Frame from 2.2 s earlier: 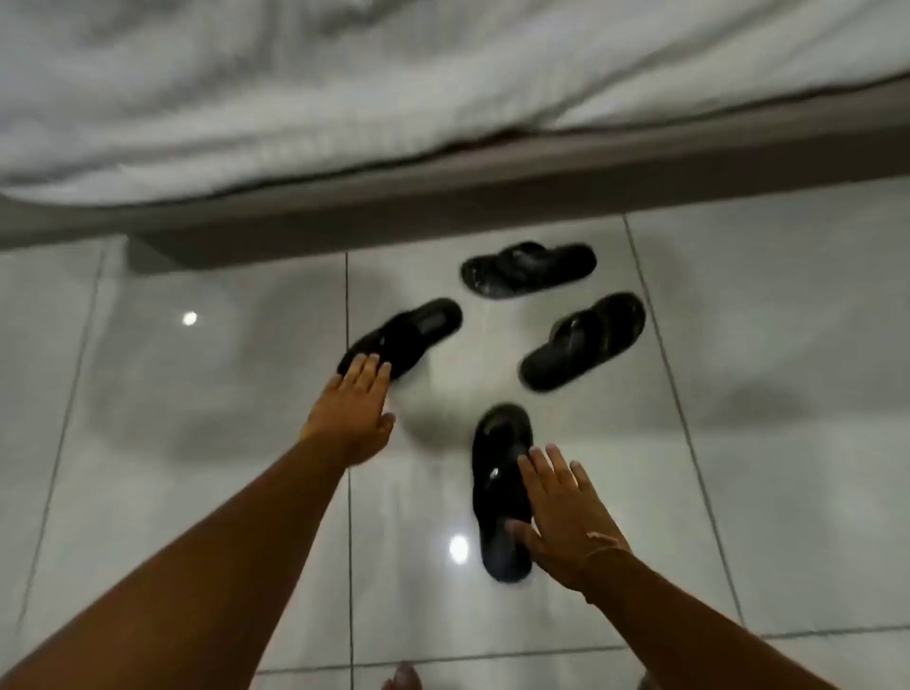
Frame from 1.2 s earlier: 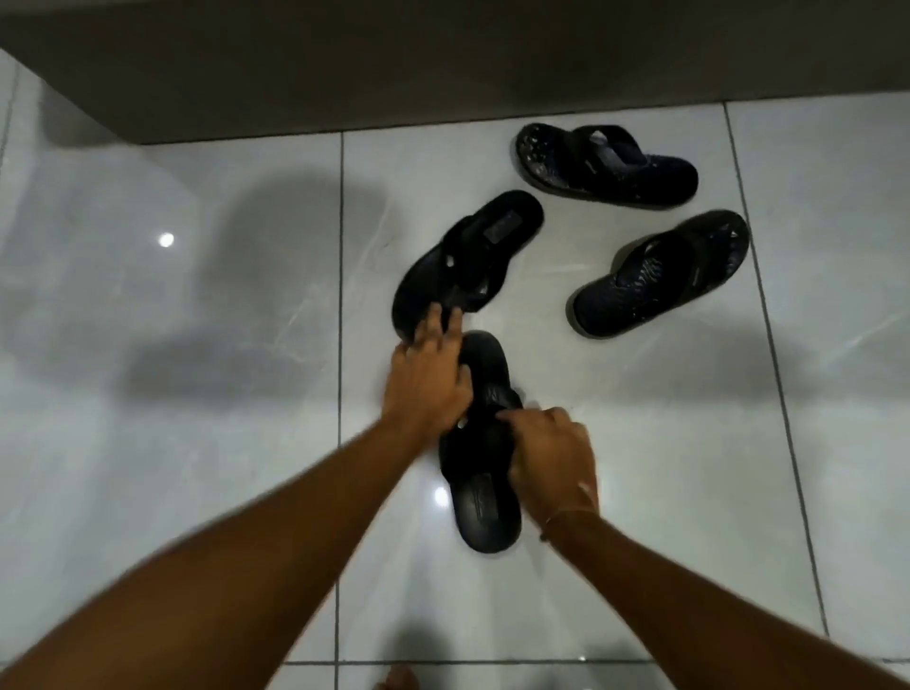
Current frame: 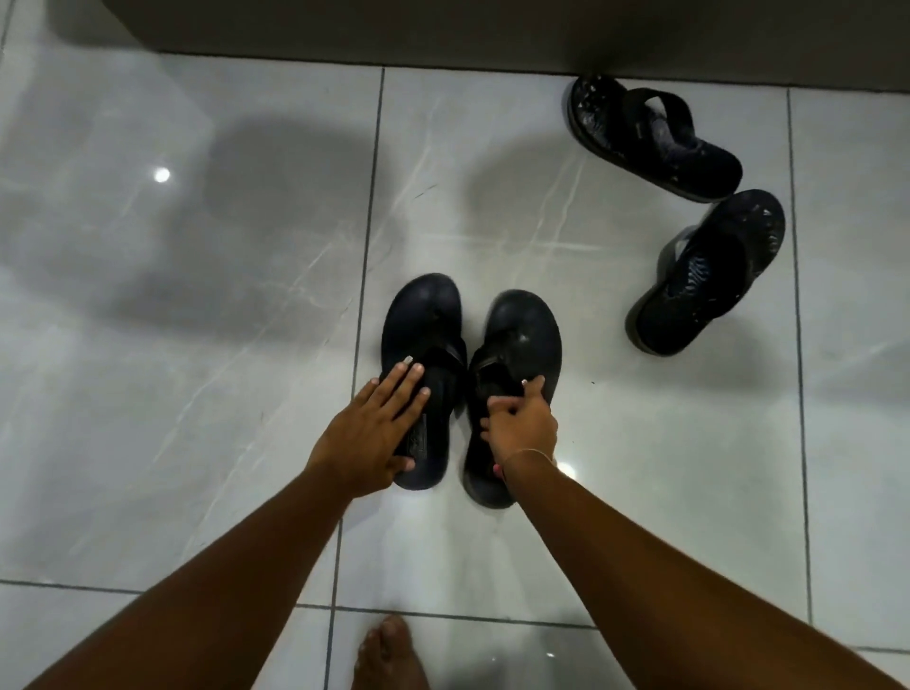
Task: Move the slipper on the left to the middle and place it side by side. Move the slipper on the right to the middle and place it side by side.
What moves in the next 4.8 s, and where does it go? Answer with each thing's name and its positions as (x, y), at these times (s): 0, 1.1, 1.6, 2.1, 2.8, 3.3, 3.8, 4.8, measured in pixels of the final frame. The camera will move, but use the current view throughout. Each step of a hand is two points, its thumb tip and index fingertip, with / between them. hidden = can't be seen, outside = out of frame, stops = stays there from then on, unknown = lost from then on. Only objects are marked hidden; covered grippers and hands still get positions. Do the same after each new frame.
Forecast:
plain black flip-flop with heel label: (424, 381) (480, 397) (461, 417) (476, 424) (508, 353) (532, 362) stops
plain black flip-flop with heel label: (510, 396) (548, 382) (463, 313) (360, 388) (390, 386) stops
black flip-flop with patterned footbed: (653, 139) (653, 139) (653, 139) (653, 139) (653, 139) (672, 137) (665, 222) (670, 292)
black flip-flop with patterned footbed: (707, 272) (707, 272) (707, 272) (707, 272) (707, 272) (707, 281) (818, 400) (793, 390)
left hand: (416, 464)/(429, 384) (487, 325)/(548, 319) (398, 404)/(422, 354) (389, 445)/(354, 387) (485, 373)/(497, 318) (685, 200)/(711, 148) (606, 290)/(641, 252) (601, 311)/(624, 268)
right hand: (497, 400)/(537, 374) (407, 509)/(447, 458) (535, 412)/(527, 387) (481, 475)/(491, 421) (638, 356)/(635, 288) (723, 322)/(735, 267) (792, 425)/(844, 398) (804, 438)/(837, 397)

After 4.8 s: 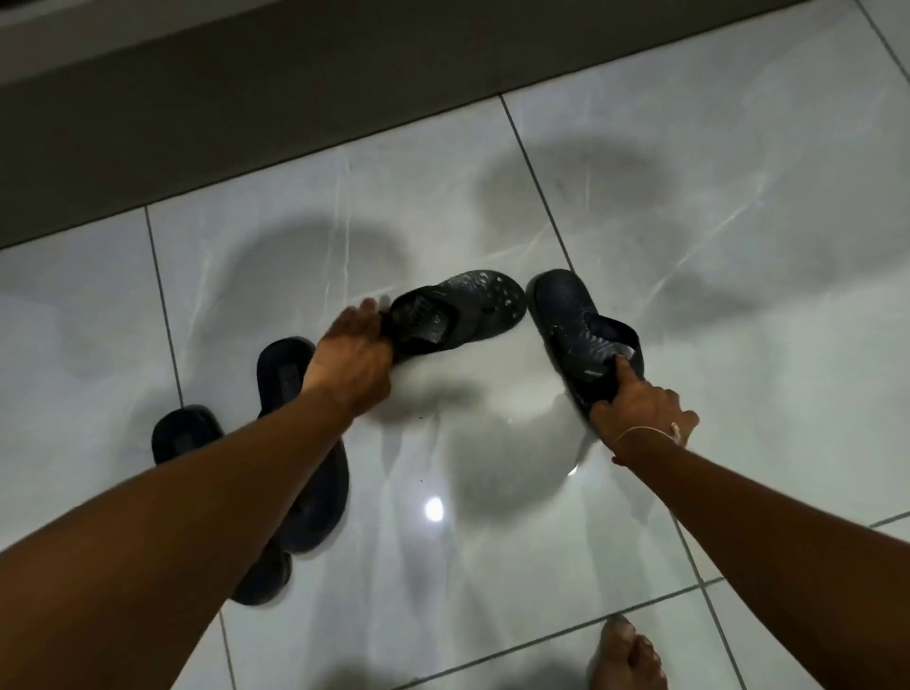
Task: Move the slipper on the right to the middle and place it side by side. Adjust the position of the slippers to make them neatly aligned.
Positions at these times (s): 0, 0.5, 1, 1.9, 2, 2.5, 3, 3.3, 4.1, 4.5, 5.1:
black flip-flop with patterned footbed: (441, 314) (475, 335) (498, 361) (489, 361) (489, 361) (487, 353) (460, 304) (564, 283) (587, 366) (700, 335) (715, 326)
black flip-flop with patterned footbed: (590, 356) (585, 353) (564, 357) (565, 352) (565, 353) (567, 361) (499, 421) (428, 412) (512, 374) (632, 363) (638, 358)
left hand: (377, 359)/(389, 311) (456, 389)/(467, 325) (490, 420)/(489, 341) (585, 488)/(604, 421) (585, 489)/(602, 421) (567, 495)/(591, 430) (469, 571)/(502, 505) (444, 558)/(455, 495) (486, 423)/(479, 335) (631, 429)/(617, 331) (563, 448)/(511, 372)
right hand: (602, 399)/(621, 350) (594, 379)/(612, 362) (589, 390)/(603, 345) (582, 317)/(562, 309) (538, 310)/(514, 284) (502, 317)/(467, 305) (487, 287)/(480, 262) (586, 271)/(591, 245) (568, 454)/(574, 391) (741, 425)/(709, 356) (649, 440)/(639, 380)

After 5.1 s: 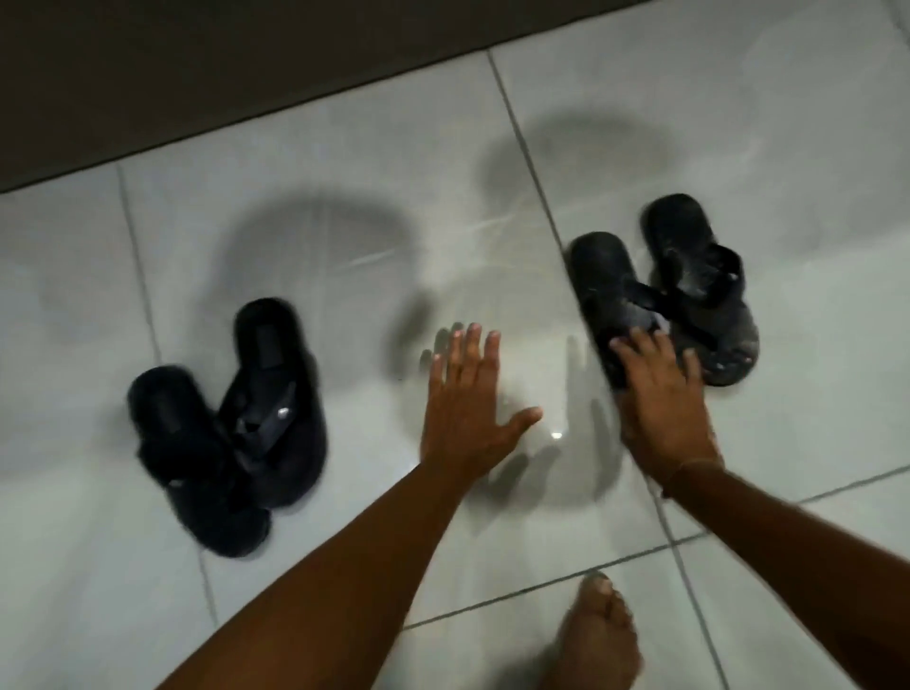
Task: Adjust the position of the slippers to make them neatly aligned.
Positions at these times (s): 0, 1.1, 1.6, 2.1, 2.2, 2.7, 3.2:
plain black flip-flop with heel label: (279, 403) (157, 509) (159, 491) stops
plain black flip-flop with heel label: (195, 461) (55, 527) (52, 541) (36, 544) (36, 544) hidden hidden
black flip-flop with patterned footbed: (701, 290) (701, 290) (701, 290) (701, 290) (701, 290) (706, 297) (709, 317)
black flip-flop with patterned footbed: (620, 322) hidden hidden (617, 332) (617, 332) (639, 328) (644, 343)
left hand: (539, 408)/(491, 332) (53, 604)/(56, 492) (70, 612)/(58, 505) (178, 599)/(170, 501) (297, 545)/(274, 454) (642, 379)/(632, 293) (639, 394)/(640, 310)
right hand: (626, 403)/(619, 343) (170, 579)/(131, 504) (174, 560)/(128, 487) (316, 565)/(300, 480) (440, 523)/(435, 437) (737, 359)/(691, 282) (741, 384)/(697, 303)

